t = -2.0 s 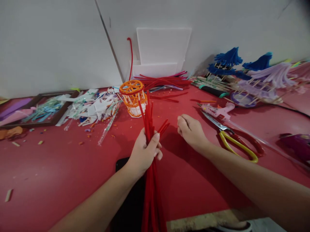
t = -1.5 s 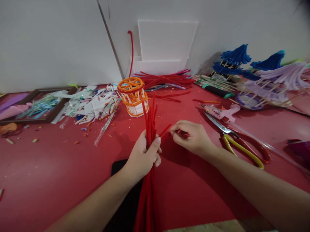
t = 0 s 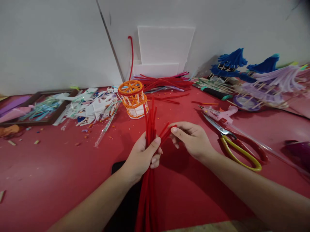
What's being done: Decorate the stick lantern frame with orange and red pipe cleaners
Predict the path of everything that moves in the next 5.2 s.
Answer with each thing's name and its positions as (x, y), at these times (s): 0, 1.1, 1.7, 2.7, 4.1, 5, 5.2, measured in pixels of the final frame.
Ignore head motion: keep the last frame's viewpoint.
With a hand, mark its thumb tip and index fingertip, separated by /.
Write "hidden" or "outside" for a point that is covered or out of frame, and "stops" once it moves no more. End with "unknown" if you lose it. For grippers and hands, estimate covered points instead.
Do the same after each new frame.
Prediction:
thick bunch of red pipe cleaners: (148, 169) (148, 171) (148, 173) (148, 177) (150, 178) (150, 180) (150, 181)
left hand: (164, 136)/(157, 142) (166, 139)/(160, 143) (163, 141)/(160, 143) (161, 147)/(160, 149) (170, 152)/(168, 150) (169, 151)/(167, 153) (171, 151)/(167, 154)
right hand: (171, 128)/(168, 130) (170, 134)/(168, 135) (170, 140)/(167, 142) (167, 143)/(164, 144) (175, 146)/(169, 147) (180, 138)/(182, 144) (173, 144)/(171, 147)

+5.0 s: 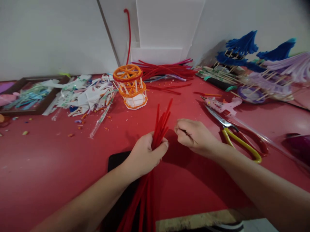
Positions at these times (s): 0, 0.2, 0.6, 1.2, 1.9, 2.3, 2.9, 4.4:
thick bunch of red pipe cleaners: (148, 173) (148, 173) (148, 176) (147, 176) (147, 177) (145, 175) (145, 180) (146, 174)
left hand: (168, 143)/(165, 145) (170, 143)/(166, 146) (170, 146)/(169, 151) (170, 144)/(168, 148) (171, 147)/(167, 148) (174, 146)/(167, 148) (177, 154)/(167, 156) (176, 144)/(161, 154)
right hand: (179, 130)/(182, 136) (173, 136)/(170, 140) (175, 146)/(170, 147) (175, 140)/(171, 142) (173, 144)/(171, 148) (171, 145)/(175, 148) (182, 141)/(185, 148) (175, 140)/(169, 147)

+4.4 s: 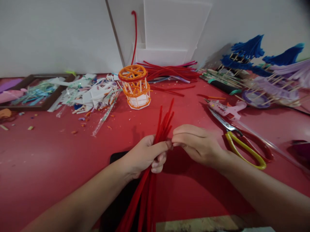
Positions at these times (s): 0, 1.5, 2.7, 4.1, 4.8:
thick bunch of red pipe cleaners: (148, 174) (150, 171) (141, 188) (152, 171) (152, 173)
left hand: (179, 145)/(164, 154) (170, 143)/(165, 146) (174, 164)/(174, 167) (168, 136)/(169, 139) (169, 134)/(170, 138)
right hand: (178, 141)/(172, 148) (174, 142)/(171, 144) (186, 158)/(181, 167) (171, 129)/(169, 132) (174, 122)/(175, 129)

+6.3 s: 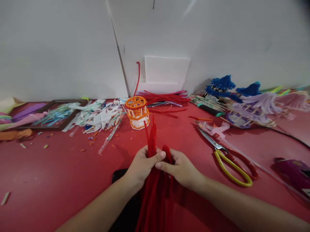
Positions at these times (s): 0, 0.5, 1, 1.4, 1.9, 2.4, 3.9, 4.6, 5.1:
thick bunch of red pipe cleaners: (151, 180) outside (164, 97) (161, 97) (164, 98) (166, 102) stops
thin bunch of red pipe cleaners: (169, 187) (175, 171) (178, 165) (175, 176) (177, 171) (145, 185) (146, 191) stops
left hand: (165, 150)/(158, 154) (199, 22)/(191, 37) (179, 104)/(186, 89) (174, 104)/(175, 100) (179, 108)/(182, 100) (174, 145)/(174, 150) (165, 155)/(164, 162) (165, 154)/(166, 159) (164, 154)/(167, 158)
right hand: (154, 165)/(155, 159) (185, 125)/(177, 137) (186, 126)/(177, 133) (178, 131)/(173, 139) (180, 129)/(177, 135) (181, 134)/(178, 137) (168, 152)/(169, 155) (168, 147)/(166, 145) (167, 150)/(166, 150)

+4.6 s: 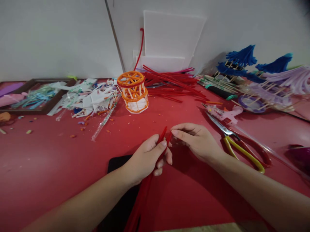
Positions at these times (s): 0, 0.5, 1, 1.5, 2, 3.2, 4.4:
thin bunch of red pipe cleaners: (147, 180) (148, 181) (150, 182) (149, 184) (145, 185) (142, 190) (130, 200)
left hand: (168, 140)/(169, 146) (166, 140)/(170, 145) (168, 144)/(177, 150) (169, 142)/(179, 154) (168, 141)/(174, 154) (173, 148)/(168, 160) (164, 139)/(163, 146)
right hand: (172, 132)/(169, 130) (170, 136)/(169, 135) (172, 132)/(172, 131) (170, 136)/(172, 138) (170, 139)/(171, 138) (170, 138)/(167, 135) (160, 115)/(156, 114)

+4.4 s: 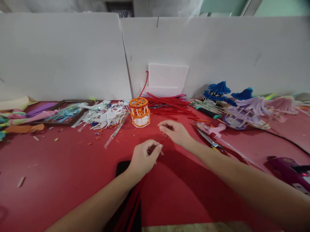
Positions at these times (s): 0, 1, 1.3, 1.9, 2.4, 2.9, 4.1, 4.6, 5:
thin bunch of red pipe cleaners: (135, 193) (181, 198) (180, 193) (142, 195) (138, 181) (140, 180) (134, 181) stops
orange stick lantern frame: (140, 112) (140, 112) (140, 112) (141, 113) (160, 128) stops
scissors with yellow and red handles: (215, 145) (215, 145) (215, 145) (215, 145) (215, 145) hidden (214, 156) (210, 178) (200, 168)
left hand: (162, 146)/(162, 152) (179, 195)/(182, 202) (178, 195)/(182, 198) (178, 181)/(176, 186) (156, 136)/(152, 143) (146, 134)/(144, 138) (150, 143)/(149, 145) stops
right hand: (159, 128)/(157, 127) (133, 146)/(128, 139) (133, 116)/(127, 109) (148, 119)/(145, 117) (163, 139)/(160, 138) (143, 114)/(136, 110) (228, 170)/(230, 167) (207, 189)/(222, 186) (196, 179)/(214, 182)

